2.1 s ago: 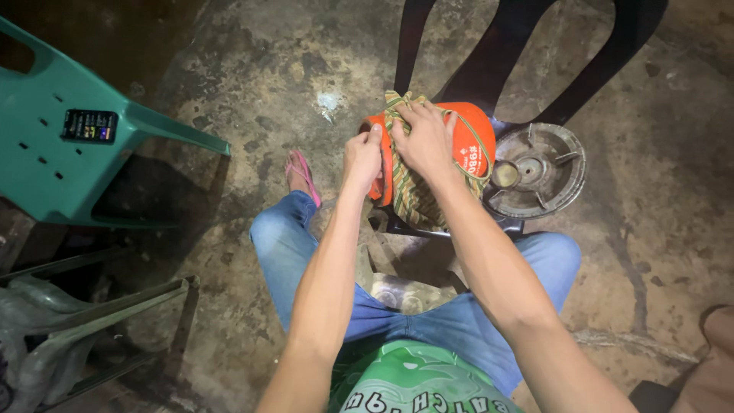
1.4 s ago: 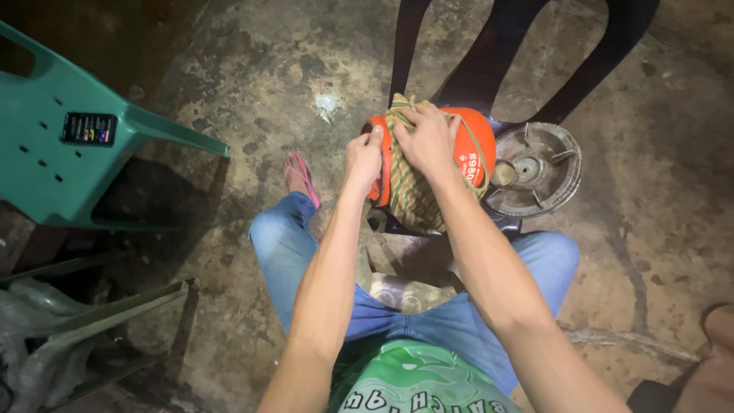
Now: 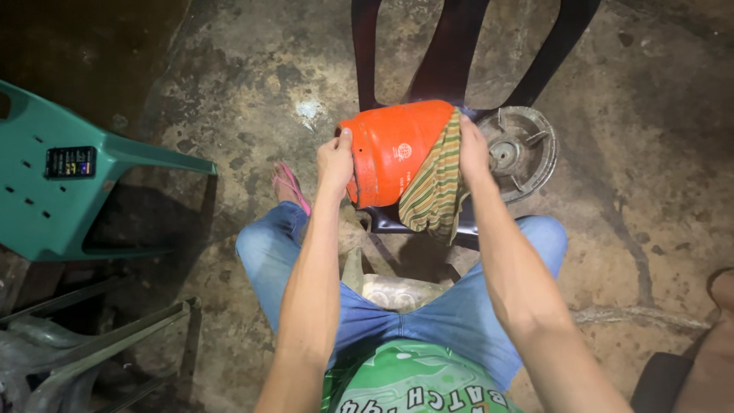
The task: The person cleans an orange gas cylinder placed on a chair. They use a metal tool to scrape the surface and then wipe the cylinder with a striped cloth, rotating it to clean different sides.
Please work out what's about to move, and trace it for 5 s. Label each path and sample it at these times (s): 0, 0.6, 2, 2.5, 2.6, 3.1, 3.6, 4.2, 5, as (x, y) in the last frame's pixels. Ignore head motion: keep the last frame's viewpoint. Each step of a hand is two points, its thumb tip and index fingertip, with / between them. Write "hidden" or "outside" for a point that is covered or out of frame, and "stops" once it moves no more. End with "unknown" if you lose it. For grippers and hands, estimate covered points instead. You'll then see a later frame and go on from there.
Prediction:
orange gas cylinder: (404, 155) (404, 148) (400, 142) (396, 144) (397, 144) (394, 137) (395, 147) (399, 140) (393, 147)
green and yellow striped cloth: (436, 186) (435, 188) (386, 163) (431, 183) (431, 183) (421, 173) (415, 172) (390, 164) (410, 176)
left hand: (346, 129)/(358, 148) (357, 187)/(356, 189) (349, 134)/(351, 156) (349, 132)/(350, 153) (345, 140)/(345, 153) (357, 165)/(355, 170) (356, 142)/(356, 165) (348, 138)/(353, 162) (348, 136)/(354, 160)
right hand: (465, 119)/(457, 114) (469, 120)/(467, 119) (373, 172)/(377, 138) (462, 115)/(459, 116) (464, 115)/(462, 116) (427, 125)/(446, 99) (417, 131)/(426, 103) (379, 159)/(389, 120) (397, 105)/(404, 91)

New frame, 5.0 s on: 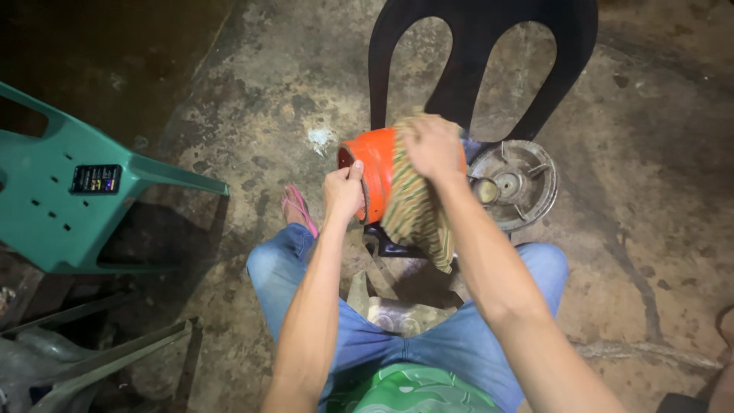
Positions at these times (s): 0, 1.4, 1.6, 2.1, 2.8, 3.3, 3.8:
green and yellow striped cloth: (417, 200) (406, 191) (427, 199) (413, 191) (417, 190) (435, 207) (410, 186)
left hand: (359, 161)/(363, 184) (359, 160)/(363, 179) (359, 160)/(363, 178) (360, 162)/(363, 184) (361, 184)/(361, 191) (360, 160)/(360, 177) (358, 159)/(359, 180)
right hand: (406, 133)/(412, 120) (373, 162)/(373, 141) (417, 133)/(420, 122) (385, 184)/(386, 157) (386, 152)/(387, 132) (452, 158)/(462, 137) (383, 182)/(389, 153)

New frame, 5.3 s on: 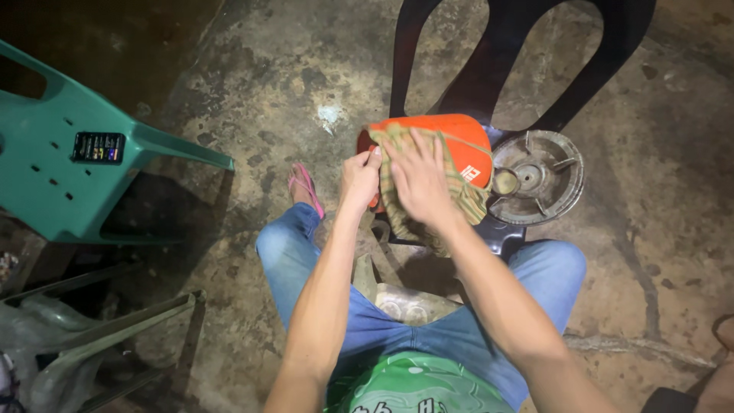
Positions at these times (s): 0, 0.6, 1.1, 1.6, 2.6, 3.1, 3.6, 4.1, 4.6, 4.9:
green and yellow striped cloth: (427, 186) (426, 187) (432, 183) (428, 186) (439, 189) (436, 189) (455, 215) (455, 207) (447, 192) (438, 192)
left hand: (378, 149)/(382, 167) (377, 152)/(380, 164) (379, 146)/(381, 167) (379, 150)/(378, 171) (384, 148)/(383, 168) (384, 147)/(384, 169) (383, 149)/(384, 170) (387, 196)/(384, 195) (377, 146)/(371, 163) (377, 144)/(373, 164)
right hand: (395, 165)/(386, 140) (393, 162)/(384, 141) (392, 138)/(389, 122) (390, 133)/(389, 123) (397, 166)/(406, 142) (395, 132)/(396, 126) (492, 144)/(494, 137) (493, 129)/(487, 132) (427, 147)/(430, 126) (399, 175)/(399, 146)

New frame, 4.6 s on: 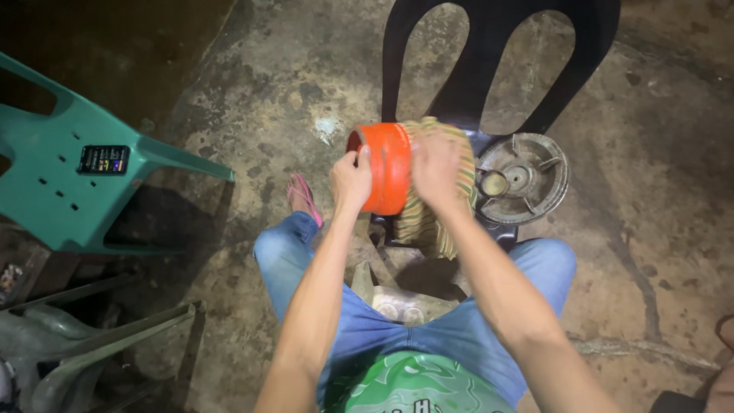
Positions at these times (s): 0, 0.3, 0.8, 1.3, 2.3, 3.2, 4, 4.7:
orange gas cylinder: (406, 168) (414, 166) (415, 164) (408, 165) (409, 170) (413, 167) (408, 168) (421, 157)
left hand: (366, 147)/(362, 163) (366, 145)/(364, 165) (367, 144)/(365, 164) (368, 143)/(367, 162) (370, 162)/(369, 180) (359, 143)/(370, 163) (361, 138)/(369, 157) (377, 173)/(376, 185)
right hand: (415, 146)/(417, 127) (388, 173)/(387, 145) (387, 178)/(393, 148) (442, 126)/(441, 119) (430, 165)/(432, 143) (394, 188)/(396, 161) (418, 157)/(424, 131) (392, 178)/(397, 155)

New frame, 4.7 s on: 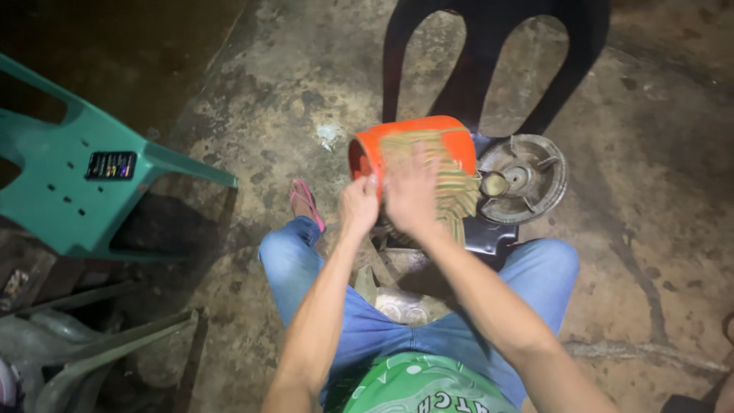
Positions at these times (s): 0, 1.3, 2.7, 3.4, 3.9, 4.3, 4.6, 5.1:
orange gas cylinder: (415, 161) (412, 171) (403, 172) (407, 182) (405, 176) (408, 171) (417, 178) (420, 177)
green and yellow striped cloth: (434, 184) (442, 208) (481, 131) (419, 130) (433, 129) (435, 134) (435, 134) (433, 126)
left hand: (373, 176)/(372, 188) (364, 164)/(368, 178) (434, 214)/(427, 207) (438, 215)/(435, 205) (440, 215)/(433, 212) (441, 212)/(434, 203) (383, 167)/(366, 141) (390, 173)/(382, 132)
right hand: (388, 181)/(392, 159) (474, 142)/(468, 144) (528, 88)/(497, 77) (402, 170)/(373, 166) (415, 153)/(423, 150) (432, 149)/(435, 141) (436, 148)/(435, 139) (430, 145)/(433, 134)

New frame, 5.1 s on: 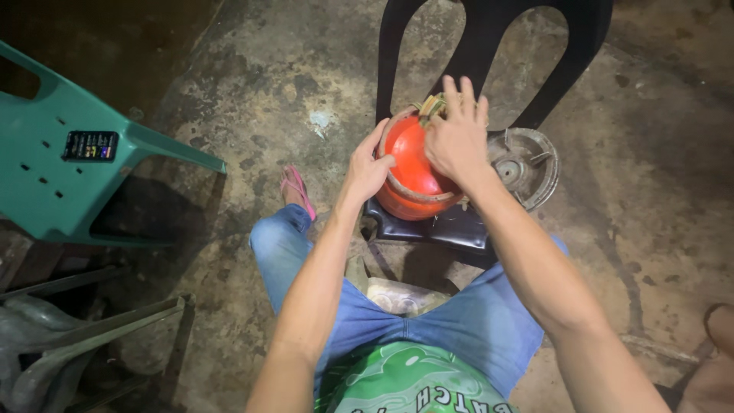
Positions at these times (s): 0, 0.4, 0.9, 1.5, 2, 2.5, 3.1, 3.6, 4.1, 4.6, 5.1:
orange gas cylinder: (421, 164) (419, 170) (422, 168) (428, 158) (419, 168) (425, 170) (432, 154) (431, 147) (424, 152) (425, 143) (425, 142)
green and yellow striped cloth: (436, 112) (458, 129) (454, 126) (579, 116) (462, 146) (467, 144) (470, 155) (521, 135) (472, 150) (465, 148) (463, 154)
left hand: (390, 159)/(384, 117) (396, 161)/(390, 118) (392, 156)/(387, 117) (391, 151)/(383, 115) (393, 149)/(384, 114) (390, 100)/(403, 105) (391, 99)/(394, 102) (383, 102)/(389, 99) (383, 96)/(391, 101) (399, 104)/(388, 99) (397, 106)/(389, 100)
right hand: (432, 131)/(435, 120) (402, 155)/(390, 145) (406, 156)/(395, 149) (704, 66)/(682, 47) (409, 145)/(425, 119) (406, 160)/(403, 157) (411, 151)/(407, 145) (589, 90)/(560, 80) (403, 149)/(388, 139) (433, 172)/(441, 172) (440, 148)/(445, 159)

